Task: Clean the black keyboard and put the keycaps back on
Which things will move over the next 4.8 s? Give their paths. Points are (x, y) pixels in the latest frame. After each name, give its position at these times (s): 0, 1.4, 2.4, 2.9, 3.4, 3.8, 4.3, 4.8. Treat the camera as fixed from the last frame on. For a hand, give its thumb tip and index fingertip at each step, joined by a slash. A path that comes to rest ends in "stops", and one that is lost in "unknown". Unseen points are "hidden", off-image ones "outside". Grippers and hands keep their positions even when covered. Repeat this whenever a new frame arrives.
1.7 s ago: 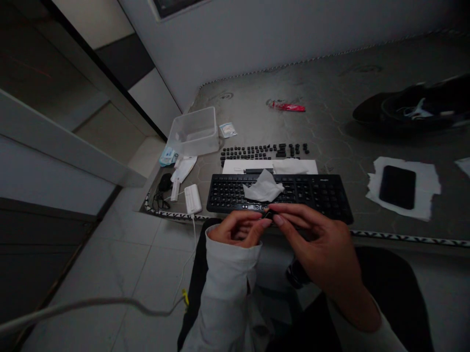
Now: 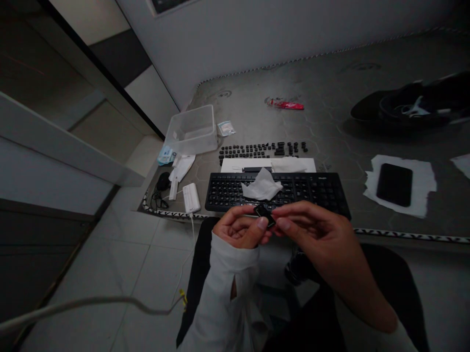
long black keycap: (264, 215) (266, 207) (319, 209) (318, 208) (319, 206) (319, 206) (319, 205) (303, 201)
left hand: (270, 216)/(257, 209) (272, 212)/(257, 201) (310, 216)/(311, 211) (316, 212)/(313, 204) (313, 210)/(312, 203) (314, 209)/(312, 203) (314, 210)/(312, 205) (305, 201)/(303, 198)
right hand: (275, 221)/(272, 217) (278, 213)/(270, 205) (330, 208)/(323, 204) (330, 212)/(324, 206) (328, 210)/(325, 206) (329, 211)/(325, 205) (329, 207)/(326, 206) (352, 193)/(341, 195)

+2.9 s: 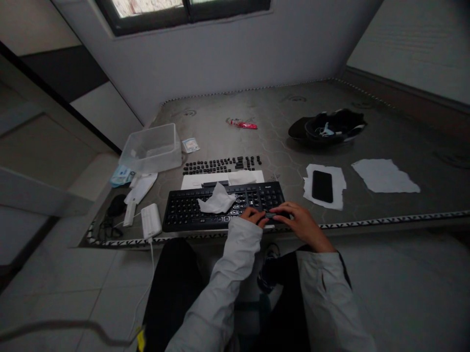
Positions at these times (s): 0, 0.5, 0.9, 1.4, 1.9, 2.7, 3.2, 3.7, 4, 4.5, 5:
long black keycap: (267, 215) (268, 213) (267, 213) (267, 213) (253, 211) (237, 209) (246, 209) stops
left hand: (266, 219)/(264, 212) (264, 217)/(263, 211) (265, 216)/(264, 211) (265, 217)/(264, 212) (255, 211)/(253, 208) (235, 211)/(231, 208) (243, 212)/(241, 208) stops
right hand: (274, 217)/(270, 212) (273, 216)/(271, 212) (273, 216)/(271, 212) (273, 213)/(272, 213) (286, 199)/(282, 202) (292, 194)/(288, 199) stops

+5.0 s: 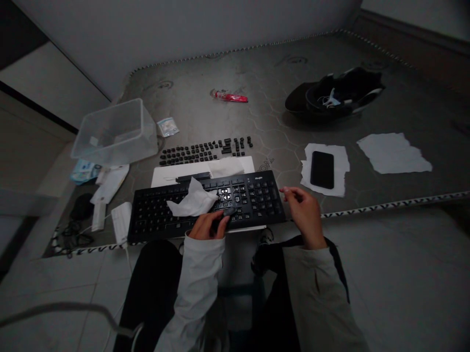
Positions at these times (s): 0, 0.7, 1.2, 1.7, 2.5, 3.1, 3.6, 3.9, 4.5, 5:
long black keycap: (228, 212) (240, 219) (251, 213) (252, 213) hidden hidden hidden hidden hidden hidden
left hand: (225, 216)/(222, 211) (242, 221)/(239, 216) (252, 215)/(252, 211) (253, 215)/(253, 211) (255, 213)/(254, 212) (258, 217)/(253, 216) (251, 208)/(247, 211) (252, 207)/(248, 211) (251, 207)/(247, 211) (232, 222)/(228, 223)
right hand: (285, 187)/(281, 192) (277, 199)/(275, 194) (267, 207)/(268, 193) (268, 208)/(268, 194) (266, 210)/(265, 193) (265, 210)/(265, 198) (269, 210)/(267, 193) (265, 212)/(266, 191) (265, 213)/(265, 191) (291, 188)/(294, 187)

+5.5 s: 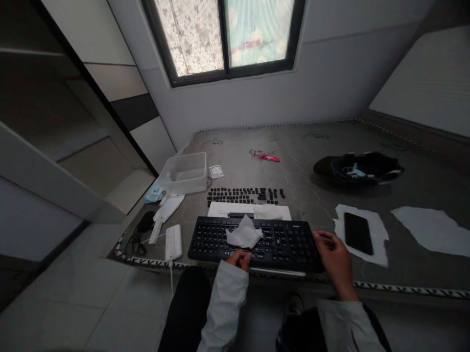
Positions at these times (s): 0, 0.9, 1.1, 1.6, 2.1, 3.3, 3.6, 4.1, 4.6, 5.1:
small black keycap: (283, 197) (283, 197) (283, 197) (284, 196) (272, 191) (251, 234) (243, 250) hidden hidden hidden
crumpled white wipe: (245, 234) (245, 234) (245, 234) (245, 234) (245, 234) (245, 234) (240, 237) (242, 249) (247, 253) (250, 255)
left hand: (250, 252)/(249, 263) (240, 251)/(243, 261) (239, 248)/(242, 258) (238, 249)/(243, 256) (239, 247)/(243, 258) (243, 253)/(242, 248) (242, 253)/(239, 248) (239, 257)/(241, 248) (244, 254)/(238, 240) (245, 255)/(243, 252)
right hand: (315, 234)/(316, 236) (289, 192)/(293, 195) (288, 193)/(291, 196) (282, 195)/(288, 199) (269, 191)/(272, 194) (256, 240)/(258, 229) (252, 242)/(255, 245) (242, 256)/(238, 248) (244, 248)/(242, 252) (247, 249)/(243, 247)

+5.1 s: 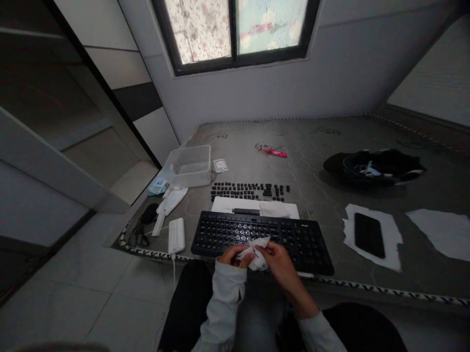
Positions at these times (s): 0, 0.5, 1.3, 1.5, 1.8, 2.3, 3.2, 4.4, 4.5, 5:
right hand: (254, 247)/(249, 244) (253, 248)/(248, 244) (256, 251)/(250, 246) (254, 250)/(249, 245) (251, 253)/(249, 247) (252, 253)/(248, 250) (253, 255)/(252, 255) (254, 251)/(252, 248) stops

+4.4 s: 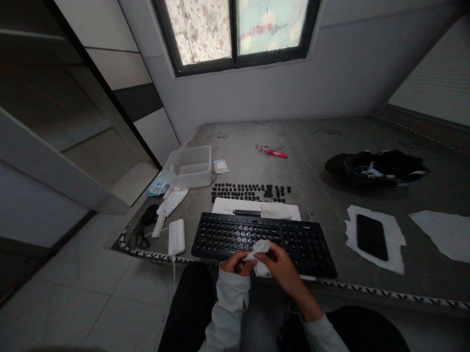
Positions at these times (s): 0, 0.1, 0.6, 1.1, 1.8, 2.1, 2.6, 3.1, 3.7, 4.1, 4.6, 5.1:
small black keycap: hidden hidden hidden hidden (254, 252) (254, 251) (252, 251) hidden hidden hidden hidden (244, 248)
crumpled white wipe: (261, 256) (263, 257) (264, 258) (262, 258) (257, 255) (256, 257) (256, 255) (254, 260) (256, 258) (253, 252) (253, 256) (257, 237)
left hand: (254, 260)/(252, 256) (257, 262)/(255, 258) (259, 262)/(255, 257) (253, 258)/(252, 258) (251, 255)/(248, 253) (247, 252)/(246, 252) (253, 256)/(248, 248) (254, 260)/(253, 262) (250, 255)/(249, 253) (246, 256)/(244, 251) (247, 257)/(246, 247) (246, 254)/(241, 245)
right hand: (255, 253)/(253, 251) (256, 254)/(255, 251) (260, 249)/(256, 250) (257, 256)/(254, 251) (256, 248)/(253, 247) (254, 249)/(253, 246) (255, 254)/(251, 252) (253, 256)/(252, 251) (256, 252)/(254, 251) (256, 247)/(256, 247) (254, 251)/(252, 251) (267, 243)/(267, 236)

